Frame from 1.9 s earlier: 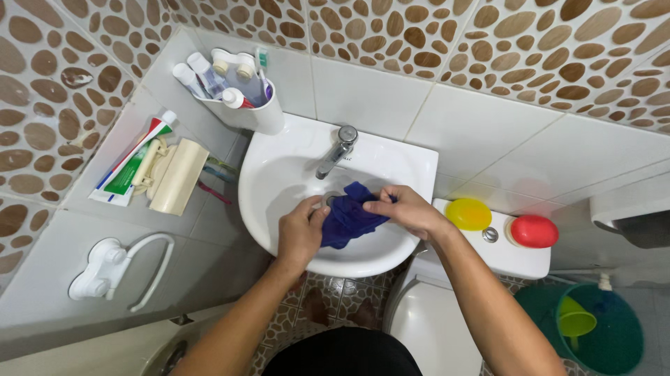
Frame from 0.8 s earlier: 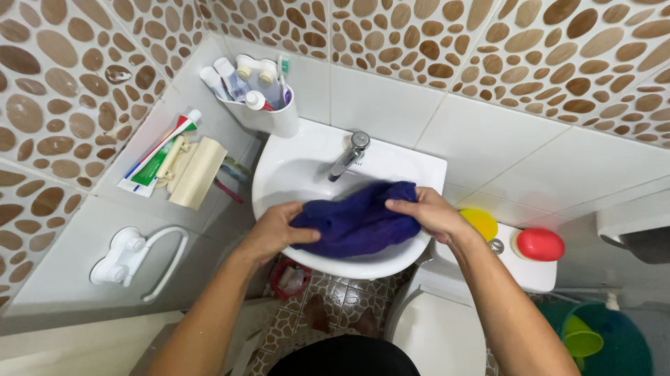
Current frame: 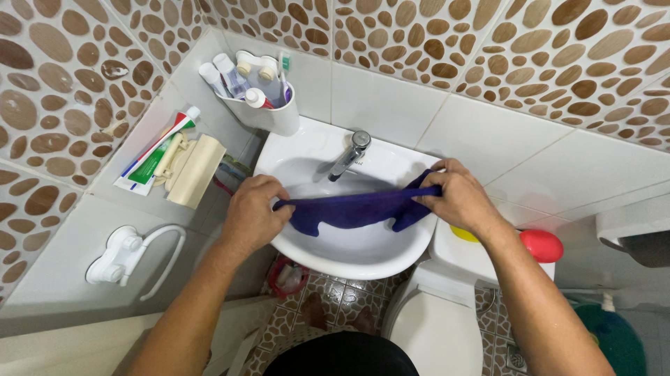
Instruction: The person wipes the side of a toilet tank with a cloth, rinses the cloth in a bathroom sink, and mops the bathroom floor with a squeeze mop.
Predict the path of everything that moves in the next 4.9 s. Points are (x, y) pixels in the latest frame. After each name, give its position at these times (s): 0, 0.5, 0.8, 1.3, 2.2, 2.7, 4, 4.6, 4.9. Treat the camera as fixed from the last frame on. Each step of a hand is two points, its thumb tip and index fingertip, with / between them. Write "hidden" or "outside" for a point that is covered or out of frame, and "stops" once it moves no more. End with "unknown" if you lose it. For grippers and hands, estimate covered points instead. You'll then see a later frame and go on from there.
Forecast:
dark purple-blue cloth: (356, 208) (370, 228) (389, 230) (422, 307) outside outside outside outside outside
left hand: (288, 210)/(283, 199) (352, 203)/(353, 193) (349, 245)/(348, 196) (402, 307)/(418, 291) outside outside outside unknown
right hand: (420, 201)/(423, 192) (384, 225)/(381, 202) (421, 214)/(405, 195) (435, 304)/(440, 277) outside outside outside unknown

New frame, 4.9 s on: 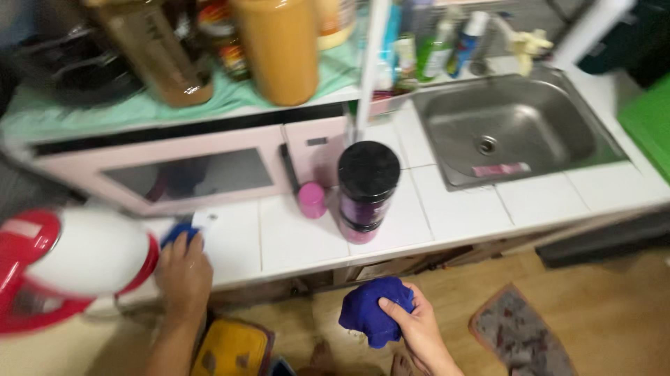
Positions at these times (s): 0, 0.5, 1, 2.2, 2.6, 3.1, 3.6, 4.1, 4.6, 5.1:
dark purple-blue cloth: (374, 308) (507, 356) outside outside hidden hidden hidden hidden hidden hidden
bright blue cloth: (181, 236) outside outside outside hidden hidden hidden hidden hidden hidden
left hand: (196, 250)/(198, 236) (436, 329)/(436, 335) outside outside unknown
right hand: (385, 302)/(387, 288) (545, 362)/(534, 340) outside outside unknown

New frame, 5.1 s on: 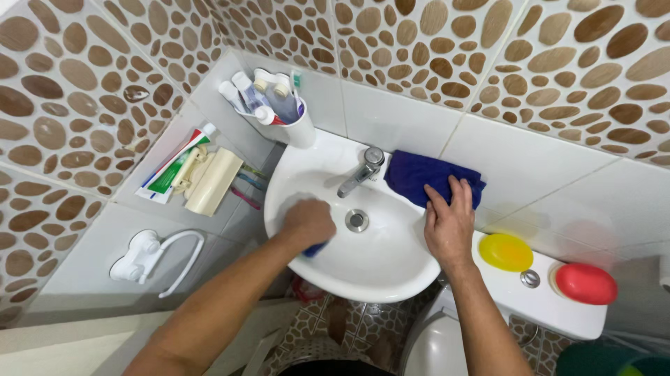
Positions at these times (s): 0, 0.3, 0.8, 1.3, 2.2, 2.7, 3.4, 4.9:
bright blue cloth: (313, 247) (345, 142) (346, 179) (347, 206) (318, 238) (315, 181) (338, 254) (268, 217)
left hand: (327, 224)/(324, 220) (351, 174)/(359, 152) (317, 237)/(311, 225) (342, 201)/(334, 202) (350, 252)/(342, 238) (323, 194)/(321, 185) (344, 254)/(345, 248) (300, 233)/(290, 226)
right hand: (431, 206)/(428, 189) (433, 207)/(431, 189) (432, 207)/(430, 190) (432, 210)/(430, 193) (433, 205)/(429, 189) (436, 207)/(433, 190) (436, 203)/(432, 186) (414, 243)/(419, 225)

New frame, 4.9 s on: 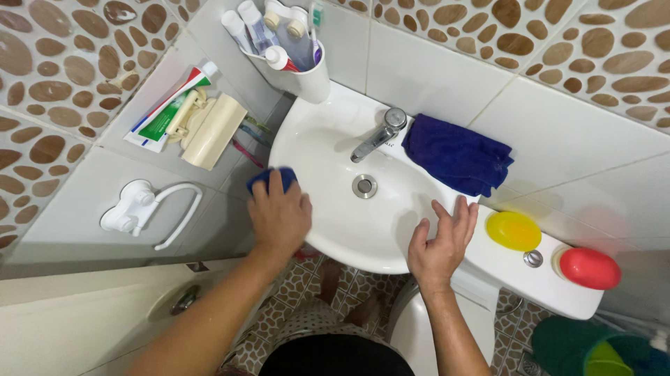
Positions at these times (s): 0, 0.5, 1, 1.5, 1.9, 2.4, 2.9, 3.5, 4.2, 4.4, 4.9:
bright blue cloth: (272, 181) (258, 194) (354, 286) (391, 323) (470, 274) (425, 299) (384, 321) outside (438, 250) (417, 287) outside
left hand: (305, 201)/(295, 193) (291, 186)/(291, 177) (388, 269)/(391, 249) (356, 250)/(342, 215) (378, 259)/(365, 225) (381, 253)/(370, 228) (380, 252)/(374, 232) (350, 285)/(345, 248) (428, 221)/(420, 214) (435, 242)/(427, 232) (285, 309)/(307, 303)
right hand: (426, 220)/(434, 202) (378, 251)/(389, 234) (404, 250)/(409, 233) (394, 294)/(414, 291) (480, 231)/(455, 216) (458, 235)/(440, 221) (387, 256)/(366, 241) (373, 290)/(348, 272) (448, 239)/(471, 221) (427, 236)/(440, 219) (259, 347)/(271, 278)

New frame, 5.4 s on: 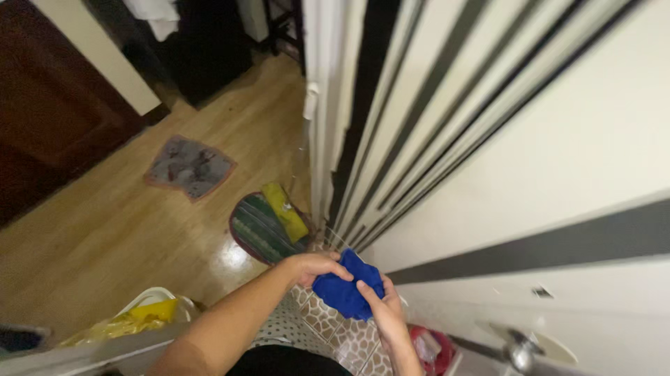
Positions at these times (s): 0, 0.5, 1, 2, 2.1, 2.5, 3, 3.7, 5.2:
bright blue cloth: (349, 284) (160, 149) outside outside outside hidden hidden hidden hidden
yellow-headed squeeze mop: (294, 188) (294, 188) (294, 188) (294, 188) (294, 188) (294, 188) (343, 125) (273, 80) (433, 338)
left hand: (351, 277)/(359, 273) (207, 172)/(215, 167) (76, 126)/(86, 125) (66, 56)/(73, 54) (91, 64)/(98, 64) (172, 70)/(182, 71) (275, 70)/(289, 70) (230, 42)/(241, 55) (368, 279)/(369, 282)
right hand: (362, 283)/(367, 273) (235, 182)/(241, 169) (122, 125)/(128, 119) (67, 45)/(91, 36) (105, 66)/(129, 62) (227, 107)/(251, 114) (351, 108)/(363, 127) (298, 121)/(307, 117) (375, 283)/(399, 310)

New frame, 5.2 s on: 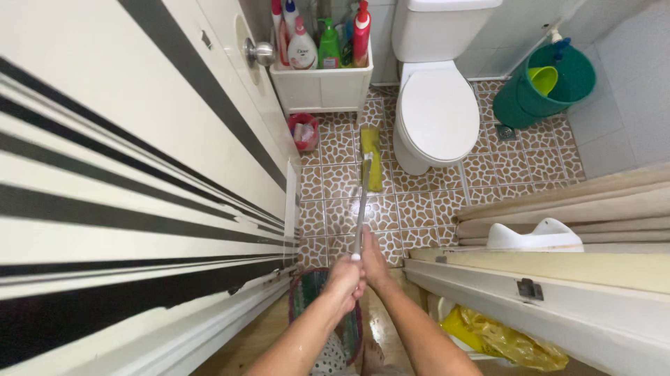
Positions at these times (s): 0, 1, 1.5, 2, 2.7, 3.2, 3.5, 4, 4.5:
yellow-headed squeeze mop: (365, 186) (386, 212) (452, 219) (455, 201) (334, 187) (335, 154) (334, 157) (375, 194) (390, 136)
left hand: (359, 264)/(361, 261) (339, 304)/(342, 287) (414, 301)/(416, 296) (439, 263)/(438, 259) (314, 270)/(306, 260) (352, 236)/(341, 223) (344, 244)/(332, 221) (347, 293)/(345, 264) (383, 204)/(374, 192)
right hand: (354, 255)/(362, 222) (353, 271)/(355, 251) (396, 269)/(413, 246) (424, 255)/(446, 230) (306, 251)/(311, 226) (365, 258)/(372, 224) (380, 259)/(387, 226) (348, 274)/(355, 234) (386, 258)/(401, 221)

